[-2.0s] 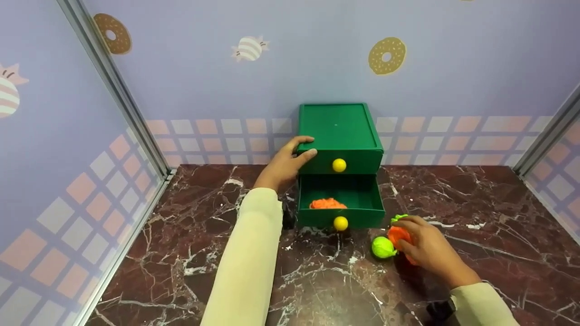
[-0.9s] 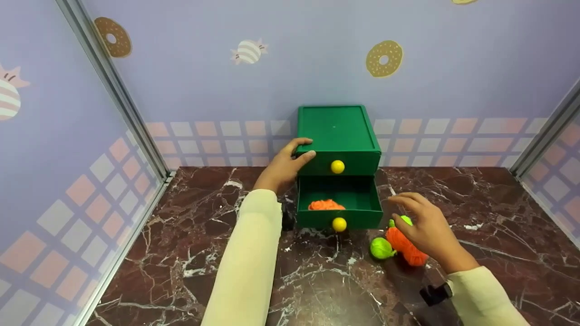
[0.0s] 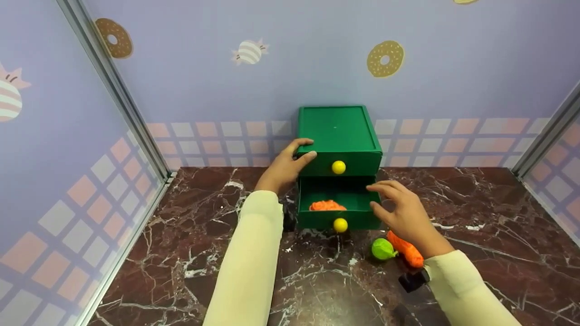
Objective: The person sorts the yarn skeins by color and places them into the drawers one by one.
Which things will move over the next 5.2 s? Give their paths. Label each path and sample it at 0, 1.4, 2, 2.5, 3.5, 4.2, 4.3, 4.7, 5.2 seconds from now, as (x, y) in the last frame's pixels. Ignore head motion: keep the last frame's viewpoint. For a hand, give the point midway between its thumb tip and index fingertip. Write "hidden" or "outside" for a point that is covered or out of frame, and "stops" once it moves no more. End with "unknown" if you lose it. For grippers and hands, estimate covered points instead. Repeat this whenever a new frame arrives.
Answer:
orange yarn skein: (327, 206) (327, 206) (327, 206) (320, 206) (337, 199) (356, 192) (359, 193) (375, 195) (398, 200)
right hand: (366, 192) (332, 190) (323, 196) (321, 201) (333, 197) (352, 185) (356, 185) (372, 186) (395, 193)

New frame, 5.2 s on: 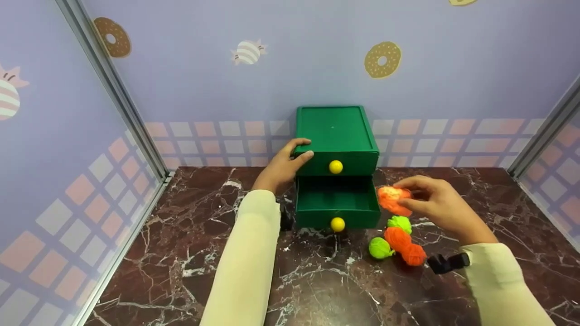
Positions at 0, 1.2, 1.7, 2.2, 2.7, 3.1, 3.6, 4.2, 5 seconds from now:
orange yarn skein: (394, 199) (422, 227) (422, 236) stops
right hand: (392, 192) (418, 217) (417, 226) (416, 230) (418, 220) (407, 215) (385, 214) (353, 219) (331, 226)

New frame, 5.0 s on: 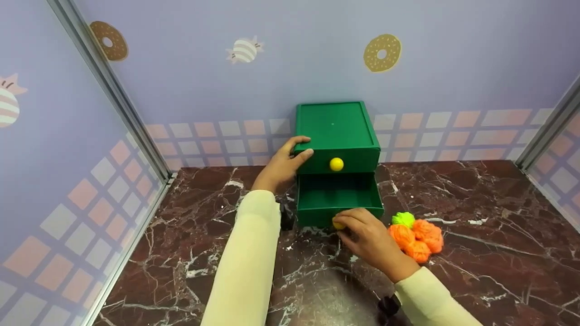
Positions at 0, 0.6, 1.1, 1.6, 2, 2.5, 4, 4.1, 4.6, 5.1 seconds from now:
green drawer with yellow knob: (339, 204) (340, 201) (338, 196) (337, 191) (337, 187) stops
right hand: (333, 224) (332, 216) (331, 206) (331, 196) (330, 189) (330, 185) (340, 199) (339, 199) (334, 199) (332, 198)

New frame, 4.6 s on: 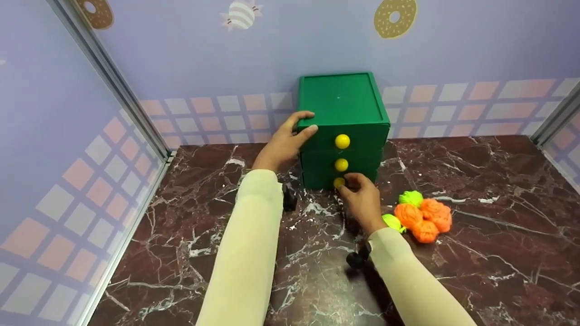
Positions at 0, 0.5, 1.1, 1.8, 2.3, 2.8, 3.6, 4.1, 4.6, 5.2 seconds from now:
green drawer with yellow knob: (339, 182) (339, 182) (339, 182) (339, 183) (339, 191) (341, 195) stops
right hand: (339, 177) (336, 176) (336, 179) (334, 184) (335, 196) (336, 208) (339, 210) (348, 190) (344, 181) (340, 186)

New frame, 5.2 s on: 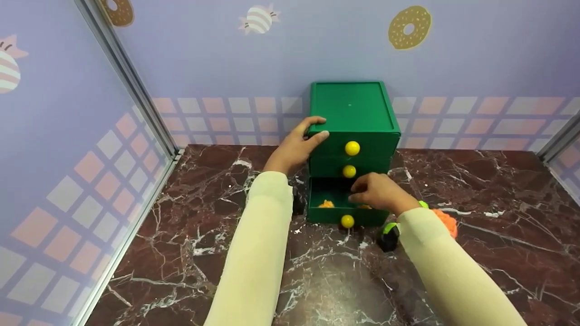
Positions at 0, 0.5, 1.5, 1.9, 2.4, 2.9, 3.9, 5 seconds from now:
small yellow-orange yarn skein: (364, 206) (360, 204) (353, 201) (358, 196) (369, 192) (382, 191) (405, 196) (394, 209)
right hand: (347, 192) (350, 201) (351, 202) (352, 196) (361, 188) (375, 185) (398, 191) (389, 205)

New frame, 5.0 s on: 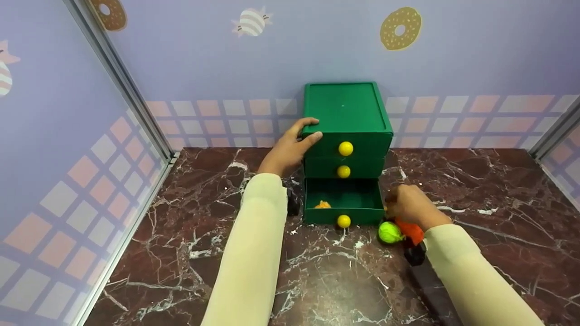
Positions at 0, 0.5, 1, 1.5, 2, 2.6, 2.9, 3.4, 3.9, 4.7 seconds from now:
right hand: (384, 205) (384, 200) (385, 192) (369, 184) (357, 184) (342, 188) (335, 189) (325, 190) (317, 195) (318, 202)

